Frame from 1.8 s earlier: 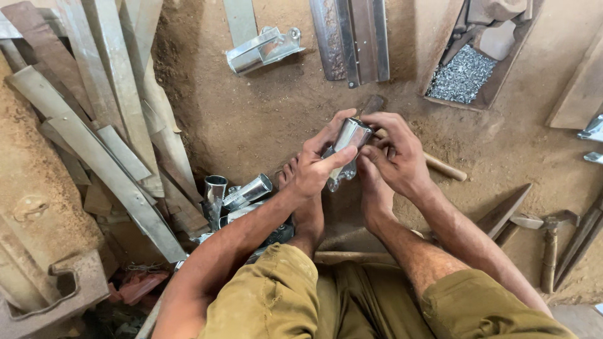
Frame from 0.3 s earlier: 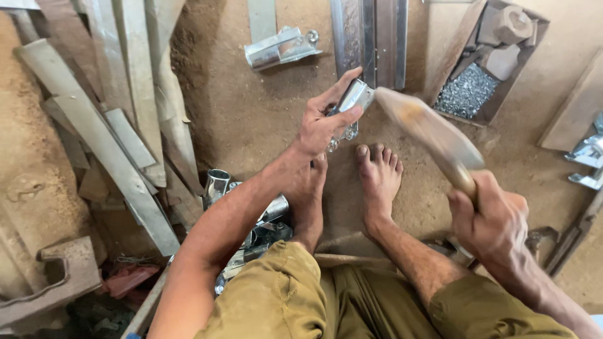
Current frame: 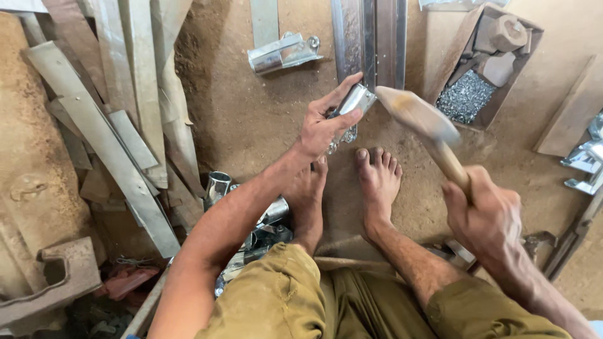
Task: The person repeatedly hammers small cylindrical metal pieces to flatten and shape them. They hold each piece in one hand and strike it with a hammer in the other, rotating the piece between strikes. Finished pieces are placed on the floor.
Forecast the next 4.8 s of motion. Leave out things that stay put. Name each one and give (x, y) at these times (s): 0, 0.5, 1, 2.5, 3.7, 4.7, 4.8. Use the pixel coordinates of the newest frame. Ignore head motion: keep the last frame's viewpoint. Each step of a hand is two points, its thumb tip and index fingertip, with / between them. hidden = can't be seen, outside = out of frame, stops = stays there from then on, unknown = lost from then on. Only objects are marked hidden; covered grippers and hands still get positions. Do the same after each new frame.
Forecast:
wooden-handled hammer: (439, 151) (485, 157) (417, 161) (396, 173) (396, 173) (433, 144) (434, 141)
shiny metal cylinder with lugs: (351, 111) (355, 106) (355, 104) (346, 136) (344, 133) (335, 106) (335, 106)
left hand: (360, 114)/(359, 75) (366, 109)/(362, 67) (367, 110)/(366, 67) (341, 139)/(358, 114) (350, 133)/(358, 113) (344, 111)/(343, 95) (345, 108)/(343, 93)
right hand: (418, 167)/(419, 164) (371, 161)/(373, 156) (422, 186)/(435, 188) (380, 93)/(381, 88) (351, 112)/(350, 104) (441, 188)/(449, 176) (442, 185)/(452, 164)

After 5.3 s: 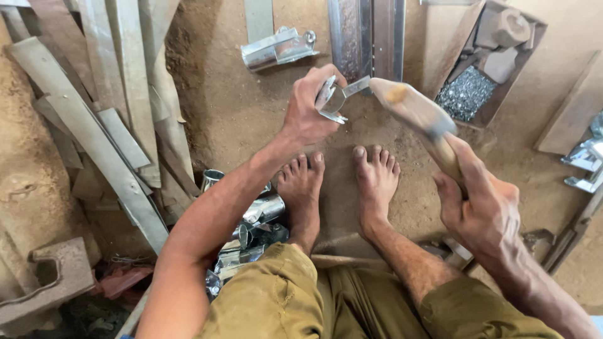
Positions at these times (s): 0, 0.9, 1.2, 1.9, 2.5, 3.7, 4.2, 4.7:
wooden-handled hammer: (433, 141) (451, 184) (406, 124) (438, 112) (450, 128) (453, 93) (461, 135) (427, 124)
shiny metal cylinder with lugs: (332, 99) (334, 95) (334, 94) (353, 63) (357, 62) (356, 63) (344, 119) (349, 115)
left hand: (337, 104)/(339, 87) (338, 101)/(339, 86) (338, 99)/(341, 83) (367, 82)/(370, 39) (370, 82)/(369, 39) (366, 79)/(368, 42) (349, 119)/(350, 101) (353, 92)/(368, 98)
right hand: (434, 166)/(450, 130) (377, 158)/(380, 148) (407, 158)/(419, 154) (445, 172)/(461, 143) (456, 162)/(467, 122) (460, 150)/(470, 113) (462, 181)/(476, 155) (430, 166)/(440, 136)

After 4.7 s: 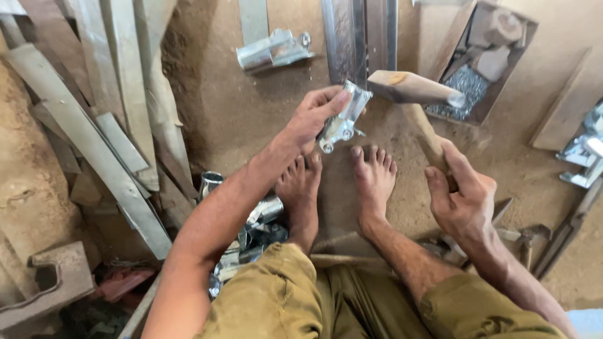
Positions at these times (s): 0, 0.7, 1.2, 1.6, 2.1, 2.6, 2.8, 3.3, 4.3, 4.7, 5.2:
wooden-handled hammer: (420, 122) (405, 172) (405, 172) (405, 172) (405, 172) (405, 172) (405, 172) (405, 172) (405, 172) (404, 159) (427, 161)
shiny metal cylinder with lugs: (344, 115) (418, 10) hidden hidden hidden hidden hidden hidden hidden hidden hidden
shiny metal cylinder with lugs: (272, 51) (272, 51) (257, 71) (328, 156) (330, 154) (355, 192) (350, 166) (351, 158) (344, 150) (343, 121) (344, 114)
left hand: (347, 93)/(362, 98) (355, 20)/outside (274, 94)/(256, 51) (331, 132)/(341, 115) (342, 155)/(337, 113) (336, 144)/(354, 133) (330, 132)/(363, 127) (335, 143)/(360, 123) (350, 155)/(352, 117) (350, 124)/(347, 86) (350, 114)/(347, 75)
right hand: (425, 164)/(434, 134) (433, 145)/(439, 134) (459, 96)/(459, 91) (381, 108)/(382, 102) (363, 96)/(370, 90) (366, 179)/(367, 168) (365, 164)/(368, 157) (363, 149)/(365, 144) (376, 154)/(387, 133) (358, 161)/(361, 151) (361, 160)/(360, 153)

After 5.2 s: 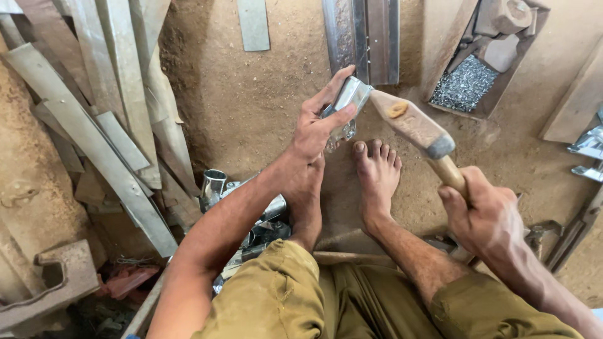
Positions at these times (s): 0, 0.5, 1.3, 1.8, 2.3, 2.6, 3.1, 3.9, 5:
wooden-handled hammer: (433, 155) (429, 131) (467, 159) (396, 131) (400, 171) (400, 171) (400, 171) (400, 171) (394, 164)
shiny metal cylinder with lugs: (347, 108) (346, 104) (349, 100) (352, 98) (317, 133) (323, 123) (343, 131) (336, 134) (331, 95)
left hand: (354, 108)/(349, 67) (356, 106)/(351, 63) (358, 104)/(355, 62) (361, 103)/(359, 59) (329, 139)/(320, 109) (331, 142)/(328, 93) (341, 138)/(353, 109) (331, 131)/(345, 112) (337, 109)/(339, 85)
right hand: (365, 155)/(364, 148) (362, 152)/(364, 149) (367, 147)/(369, 144) (368, 153)/(370, 148) (460, 102)/(464, 97) (464, 94)/(469, 97) (377, 88)/(379, 85) (357, 133)/(340, 115) (395, 177)/(408, 164)

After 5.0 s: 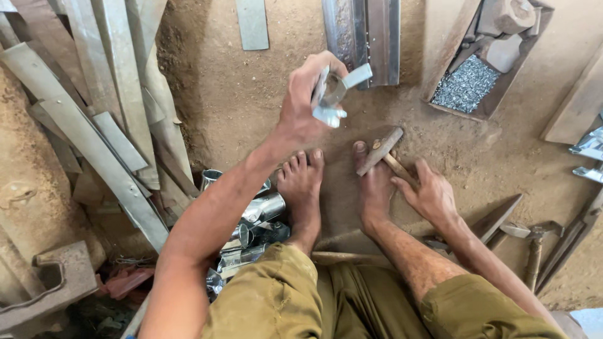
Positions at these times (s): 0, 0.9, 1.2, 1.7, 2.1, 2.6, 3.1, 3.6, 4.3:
wooden-handled hammer: (394, 165) (434, 139) (439, 148) (416, 112) (426, 132) (433, 139) (456, 169) (451, 115) (452, 72)
shiny metal cylinder with lugs: (331, 94) (328, 97) (330, 96) (330, 94) (330, 94) (329, 90) (307, 68) (351, 59) (354, 54)
left hand: (337, 109)/(339, 84) (337, 104)/(336, 86) (335, 96)/(336, 85) (334, 97)/(335, 84) (334, 93)/(335, 83) (334, 97)/(334, 80) (324, 84)/(320, 43) (349, 77)/(364, 35) (363, 79)/(368, 35)
right hand: (395, 177)/(409, 163) (434, 162)/(440, 148) (433, 159)/(439, 151) (427, 159)/(438, 156) (438, 165)/(452, 161) (389, 136)/(395, 131) (437, 198)/(442, 186) (450, 166)/(471, 125) (458, 129)/(470, 91)

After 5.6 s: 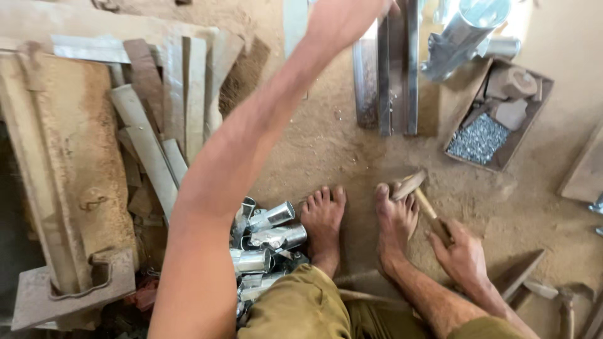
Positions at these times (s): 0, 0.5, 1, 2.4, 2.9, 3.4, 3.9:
wooden-handled hammer: (423, 202) (414, 180) stops
shiny metal cylinder with lugs: (464, 36) (442, 74) stops
shiny metal cylinder with lugs: hidden hidden hidden (373, 195) (344, 187) (375, 224) (372, 199)
long shiny metal tube: hidden (322, 8) (330, 58) (325, 88) stops
shiny metal cylinder with lugs: hidden hidden (358, 63) (334, 119) stops
right hand: (429, 232)/(438, 219) (478, 160)/(487, 150) (467, 157)/(475, 137) (386, 137)/(395, 131) (388, 166)/(396, 151) (389, 216)/(387, 205) (387, 195)/(388, 188)

